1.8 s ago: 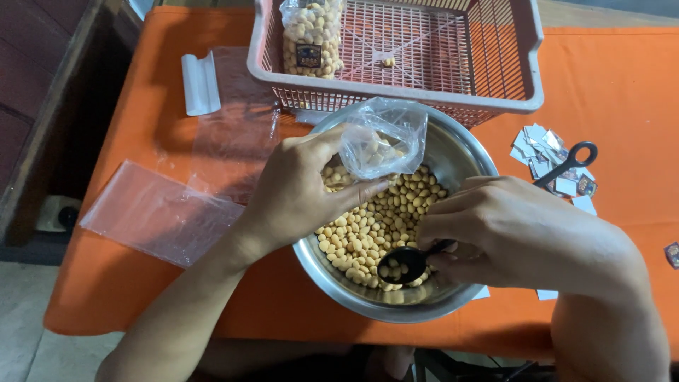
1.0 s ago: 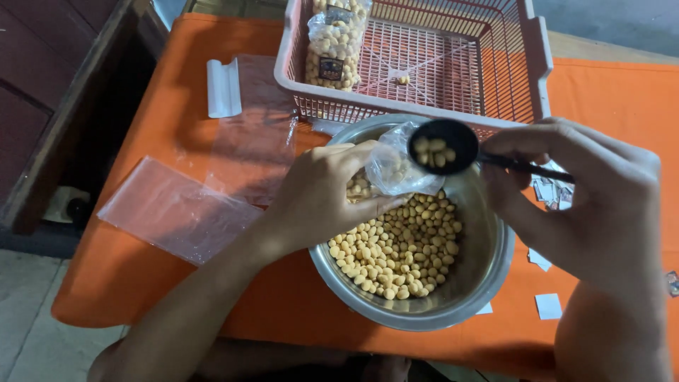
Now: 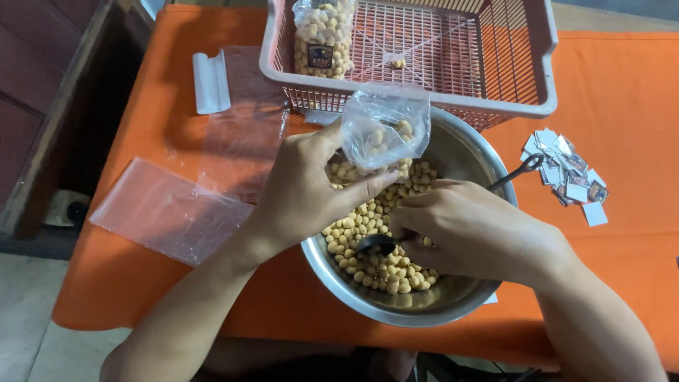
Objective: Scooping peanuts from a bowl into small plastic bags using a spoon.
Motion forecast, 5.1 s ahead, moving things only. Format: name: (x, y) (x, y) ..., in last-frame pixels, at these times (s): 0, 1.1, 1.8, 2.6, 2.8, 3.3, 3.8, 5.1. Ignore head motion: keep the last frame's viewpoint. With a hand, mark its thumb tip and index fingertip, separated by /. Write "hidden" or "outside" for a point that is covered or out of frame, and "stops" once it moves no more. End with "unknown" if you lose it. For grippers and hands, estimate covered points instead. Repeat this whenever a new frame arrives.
black long-handled spoon: (387, 243) (449, 220) (435, 153) (371, 210) (357, 234) (364, 229) (380, 245) (398, 196)
open clear plastic bag of peanuts: (377, 140) (388, 158) (374, 134) (362, 133) (364, 135) (364, 131) (364, 136) (371, 143)
left hand: (394, 182)/(378, 127) (394, 196)/(388, 142) (392, 181)/(375, 138) (387, 176)/(365, 136) (388, 172)/(370, 123) (383, 167)/(370, 127) (384, 175)/(369, 120) (393, 181)/(378, 119)
right hand: (404, 243)/(415, 238) (473, 228)/(470, 215) (460, 155)/(457, 160) (382, 216)/(379, 199) (367, 239)/(366, 234) (375, 232)/(382, 235) (396, 253)/(389, 238) (409, 199)/(411, 194)

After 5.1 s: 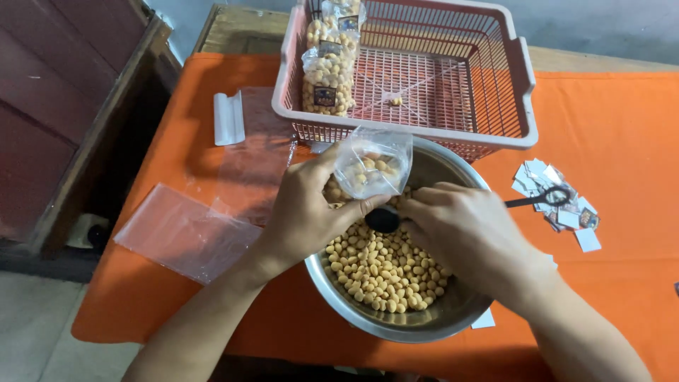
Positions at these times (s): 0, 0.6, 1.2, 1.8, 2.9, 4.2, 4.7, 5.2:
black long-handled spoon: (394, 218) (370, 253) (368, 260) (444, 161) (373, 249) (437, 163) (409, 152) (428, 196)
open clear plastic bag of peanuts: (367, 170) (365, 170) (366, 173) (371, 183) (367, 172) (370, 184) (371, 183) (370, 178)
left hand: (387, 203)/(373, 150) (382, 200)/(367, 151) (384, 200)/(373, 154) (385, 212)/(374, 166) (386, 203)/(372, 154) (392, 223)/(369, 171) (389, 218)/(370, 178) (386, 211)/(369, 163)
right hand: (404, 221)/(405, 217) (383, 256)/(383, 250) (381, 263)/(377, 254) (460, 175)/(456, 157) (385, 253)/(384, 247) (452, 179)/(457, 168) (428, 169)/(427, 161) (408, 197)/(418, 185)

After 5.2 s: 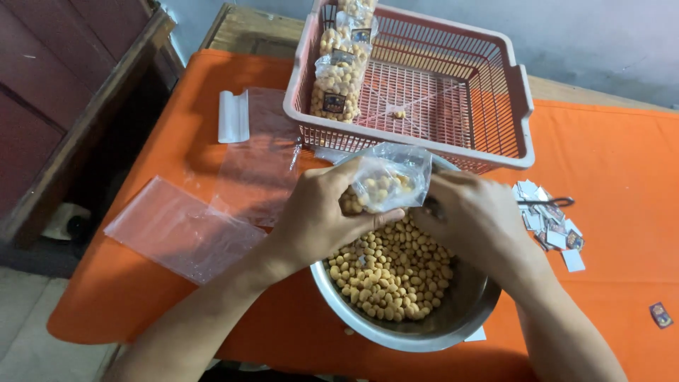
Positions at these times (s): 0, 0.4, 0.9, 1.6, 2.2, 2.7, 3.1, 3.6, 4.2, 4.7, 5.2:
black long-handled spoon: (433, 207) (393, 234) (401, 230) (442, 248) (453, 147) (394, 253) (396, 270) (389, 286) (380, 270) (417, 252) (429, 171)
left hand: (398, 218)/(383, 170) (399, 219)/(386, 177) (398, 215)/(387, 167) (400, 223)/(388, 173) (400, 222)/(383, 172) (399, 209)/(380, 164) (387, 210)/(377, 151) (392, 212)/(378, 152) (388, 211)/(381, 157) (392, 219)/(382, 165) (398, 224)/(382, 172)
right hand: (414, 206)/(424, 196) (404, 239)/(414, 236) (415, 229)/(425, 231) (459, 253)/(450, 241) (470, 161)/(473, 159) (404, 257)/(425, 256) (402, 267)/(414, 264) (396, 281)/(409, 279) (391, 270)/(398, 269) (432, 259)/(426, 248) (449, 187)/(448, 181)

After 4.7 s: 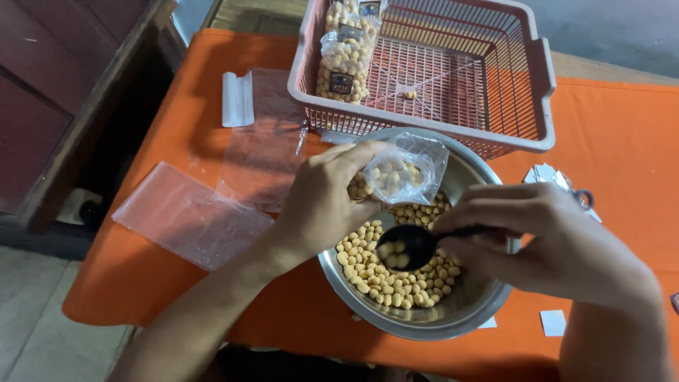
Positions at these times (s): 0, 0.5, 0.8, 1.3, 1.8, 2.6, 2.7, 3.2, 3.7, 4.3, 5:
black long-handled spoon: (428, 242) (442, 156) (471, 181) (457, 189) (449, 257) (413, 214) (404, 219) (384, 243) (430, 236) (444, 150) (385, 236)
open clear plastic bag of peanuts: (397, 175) (396, 179) (395, 184) (394, 184) (398, 192) (398, 176) stops
left hand: (402, 207)/(391, 149) (407, 212)/(391, 157) (411, 220)/(403, 162) (399, 219)/(392, 151) (408, 217)/(404, 166) (411, 206)/(396, 145) (410, 204)/(395, 148) (410, 206)/(396, 149) (413, 219)/(399, 154) (412, 216)/(392, 164) (412, 212)/(398, 153)
right hand: (444, 250)/(438, 237) (464, 173)/(463, 166) (444, 194)/(439, 166) (427, 230)/(434, 192) (487, 245)/(417, 185) (447, 214)/(417, 207) (437, 223)/(417, 221) (401, 246)/(392, 238) (461, 242)/(434, 224) (469, 164)/(463, 153) (401, 243)/(396, 236)

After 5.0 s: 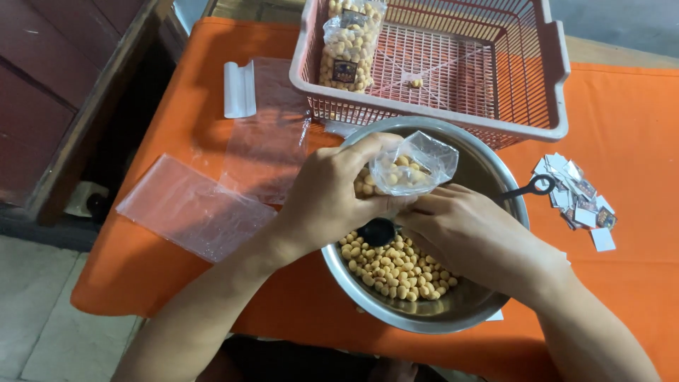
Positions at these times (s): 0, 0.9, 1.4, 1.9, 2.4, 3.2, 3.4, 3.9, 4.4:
black long-handled spoon: (388, 228) (387, 237) (378, 246) (418, 241) (447, 141) (383, 236) (402, 254) (415, 266) (426, 272)
open clear plastic bag of peanuts: (405, 170) (404, 166) (405, 166) (404, 168) (401, 167) (399, 159) (397, 158) (401, 162) (401, 163)
left hand: (416, 204)/(402, 142) (416, 198)/(401, 136) (418, 196)/(402, 138) (414, 206)/(400, 139) (419, 201)/(400, 154) (411, 194)/(390, 127) (412, 194)/(394, 134) (413, 198)/(399, 142) (412, 199)/(399, 136)
right hand: (404, 235)/(399, 228) (397, 240)/(401, 236) (386, 248)/(396, 248) (448, 246)/(422, 228) (470, 153)/(471, 149) (408, 243)/(391, 241) (433, 261)/(411, 251) (444, 271)/(426, 257) (454, 273)/(435, 263)

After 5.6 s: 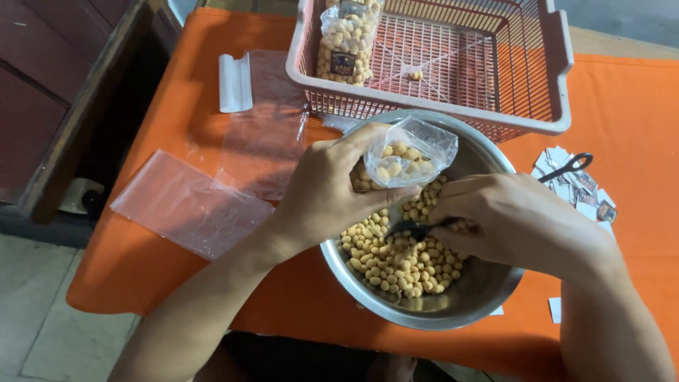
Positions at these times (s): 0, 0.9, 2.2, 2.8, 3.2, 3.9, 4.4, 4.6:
black long-handled spoon: (419, 228) (430, 267) (473, 119) (421, 245) (415, 256) (458, 202) (458, 125) (475, 159)
left hand: (414, 195)/(395, 126) (416, 197)/(399, 134) (419, 198)/(403, 146) (414, 195)/(392, 124) (417, 194)/(400, 130) (419, 207)/(402, 138) (416, 198)/(400, 137) (418, 195)/(406, 144)
right hand: (434, 236)/(431, 226) (448, 268)/(451, 266) (489, 124)/(498, 130) (437, 248)/(435, 241) (420, 261)/(436, 253) (476, 205)/(473, 200) (480, 141)/(478, 138) (471, 161)/(466, 163)

